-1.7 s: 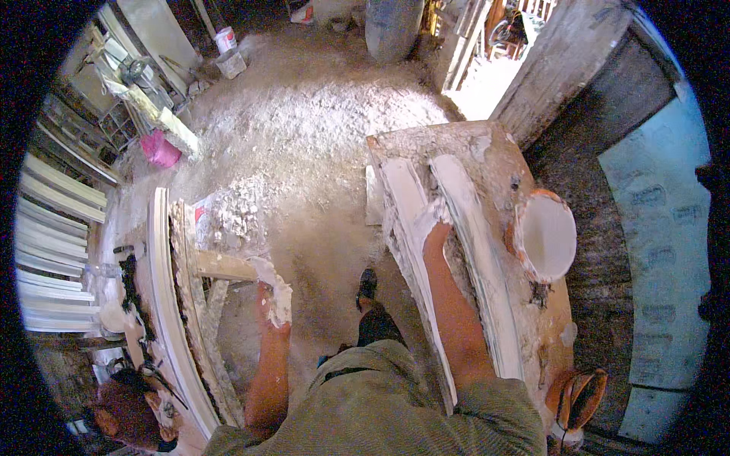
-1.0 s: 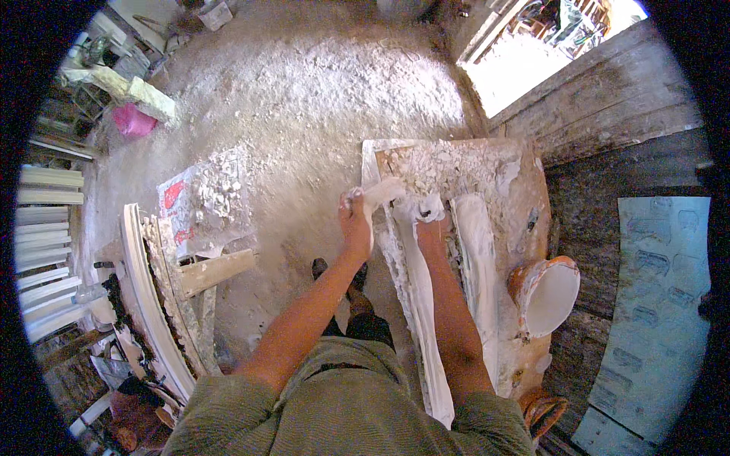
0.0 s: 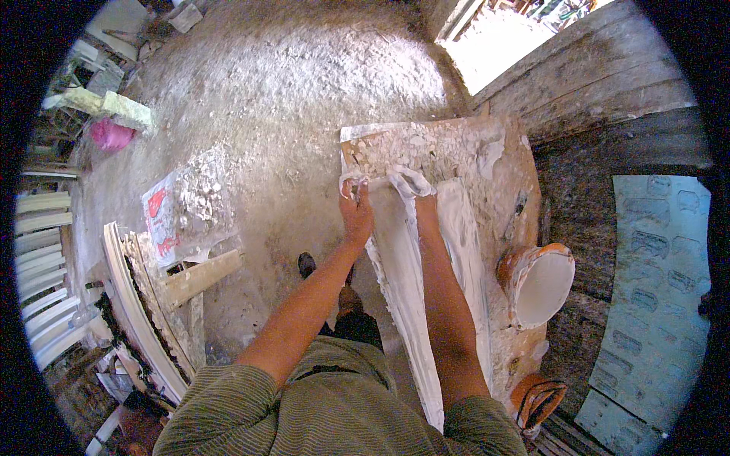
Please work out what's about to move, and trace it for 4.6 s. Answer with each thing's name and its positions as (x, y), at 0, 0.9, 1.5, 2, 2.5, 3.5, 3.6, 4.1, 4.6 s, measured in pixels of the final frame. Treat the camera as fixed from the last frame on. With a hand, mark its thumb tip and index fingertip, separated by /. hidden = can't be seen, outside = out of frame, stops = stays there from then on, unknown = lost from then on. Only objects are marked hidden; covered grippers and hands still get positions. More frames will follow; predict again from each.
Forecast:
plaster-covered flat scraper: (378, 182) (411, 281) (437, 370) (445, 420) (456, 446) outside outside outside outside
left hand: (364, 182)/(360, 180) (399, 286)/(393, 279) (427, 375)/(423, 365) (437, 424)/(436, 418) (451, 449)/(449, 442) outside outside outside outside
right hand: (398, 179)/(396, 170) (426, 274)/(426, 263) (449, 364)/(452, 355) (455, 417)/(458, 411) (464, 444)/(467, 439) outside outside outside outside

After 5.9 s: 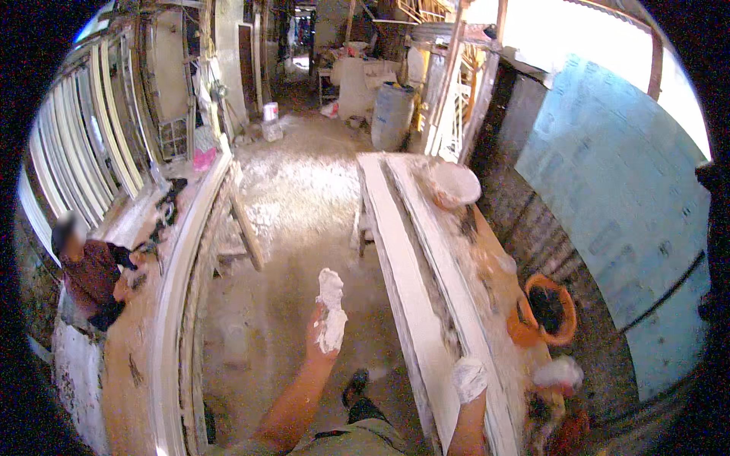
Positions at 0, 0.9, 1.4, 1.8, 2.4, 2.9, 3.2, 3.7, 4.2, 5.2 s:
plaster-covered flat scraper: (331, 296) (316, 166) (355, 156) (365, 159) (370, 163) (371, 166) (375, 179) (374, 174) (385, 204) (423, 307)
left hand: (315, 304)/(329, 298) (308, 166)/(313, 168) (346, 156)/(346, 157) (357, 158)/(355, 162) (363, 162)/(360, 166) (365, 165)/(362, 169) (367, 175)/(363, 179) (367, 169)/(365, 172) (377, 198)/(373, 201) (412, 305)/(410, 305)
right hand: (461, 364)/(460, 368) (384, 162)/(379, 167) (369, 165)/(371, 166) (373, 168)/(373, 166) (385, 156)/(386, 154) (379, 165)/(378, 163) (383, 176)/(383, 175) (383, 176)/(384, 177) (395, 205)/(396, 204) (435, 304)/(436, 300)

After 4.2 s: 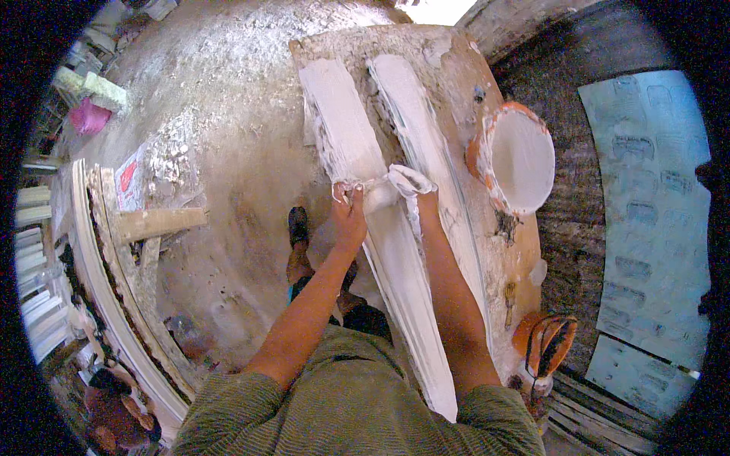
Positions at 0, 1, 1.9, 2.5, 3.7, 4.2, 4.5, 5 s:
plaster-covered flat scraper: (374, 185) (438, 355) (458, 433) (466, 451) outside (443, 455) (411, 452) (332, 419)
left hand: (358, 187)/(349, 181) (427, 362)/(424, 354) (453, 438)/(449, 431) (461, 454)/(457, 448) outside outside/(441, 453) outside/(407, 453) (321, 428)/(331, 425)
right hand: (395, 179)/(394, 167) (452, 350)/(453, 341) (468, 430)/(470, 425) (475, 452)/(475, 448) outside (474, 442)/(474, 438) (470, 409)/(469, 403) (451, 339)/(445, 336)

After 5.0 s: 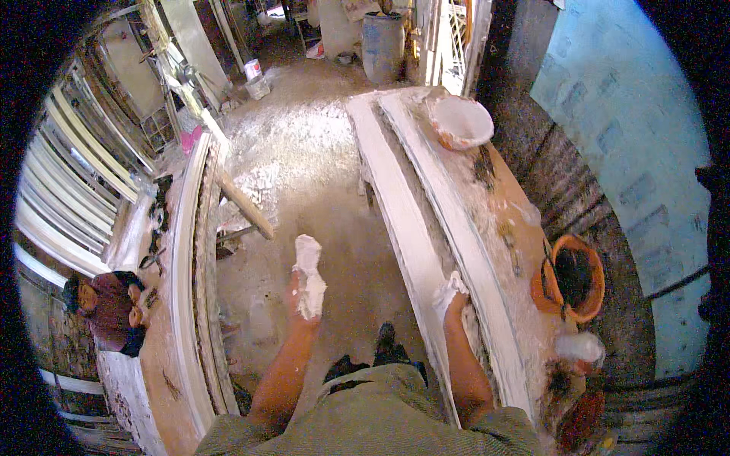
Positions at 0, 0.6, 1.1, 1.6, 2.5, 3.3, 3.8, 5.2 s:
plaster-covered flat scraper: (307, 260) (275, 161) (282, 136) (295, 132) (301, 122) (340, 102) (358, 103) (365, 111)
left hand: (292, 275)/(303, 271) (267, 167)/(274, 165) (273, 139)/(280, 140) (286, 133)/(292, 135) (291, 123)/(298, 124) (330, 105)/(329, 106) (351, 102)/(349, 105) (358, 111)/(351, 117)
right hand: (457, 280)/(451, 279) (391, 142)/(388, 142) (374, 115)/(378, 115) (367, 136)/(369, 132) (395, 116)/(397, 109) (393, 118)/(398, 114) (372, 116)/(375, 113) (371, 104)/(371, 103)

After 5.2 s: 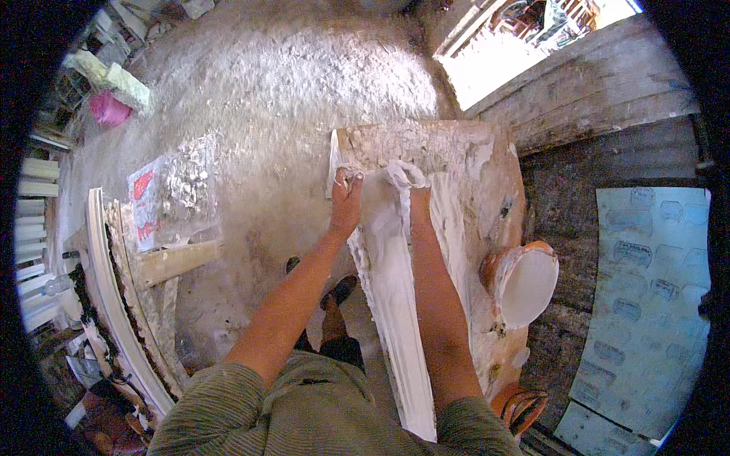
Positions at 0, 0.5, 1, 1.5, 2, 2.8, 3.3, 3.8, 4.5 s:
plaster-covered flat scraper: (374, 177) (384, 239) (400, 303) (415, 369) (423, 420) outside outside outside outside
left hand: (360, 176)/(342, 169) (373, 247)/(366, 241) (388, 309)/(378, 296) (405, 374)/(402, 365) (415, 425)/(410, 416) outside outside outside outside
right hand: (391, 170)/(390, 159) (406, 235)/(408, 227) (419, 298)/(419, 289) (431, 366)/(432, 359) (435, 417)/(437, 412) outside outside outside outside

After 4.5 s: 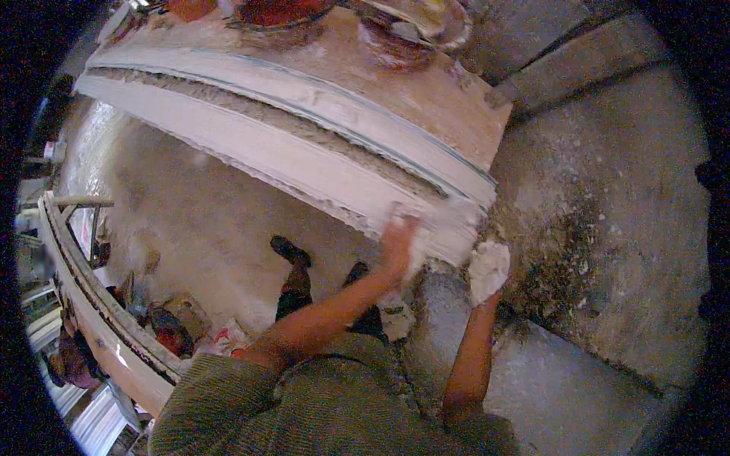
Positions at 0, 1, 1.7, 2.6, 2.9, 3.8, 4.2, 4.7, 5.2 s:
plaster-covered flat scraper: (439, 213) (81, 173) (63, 153) (75, 86) (82, 78) (87, 78) (96, 80) (104, 83) (118, 86)
left hand: (418, 224)/(406, 210) (80, 188)/(83, 179) (61, 162)/(65, 156) (71, 95)/(74, 96) (77, 85)/(80, 88) (81, 84)/(84, 89) (91, 85)/(93, 92) (98, 89)/(102, 92) (117, 95)/(121, 101)
right hand: (487, 255)/(492, 246) (172, 74)/(172, 74) (104, 73)/(103, 75) (89, 69)/(91, 67) (87, 72)/(89, 69) (90, 70)/(91, 69) (100, 71)/(101, 69) (106, 74)/(108, 72) (114, 78)/(117, 76)

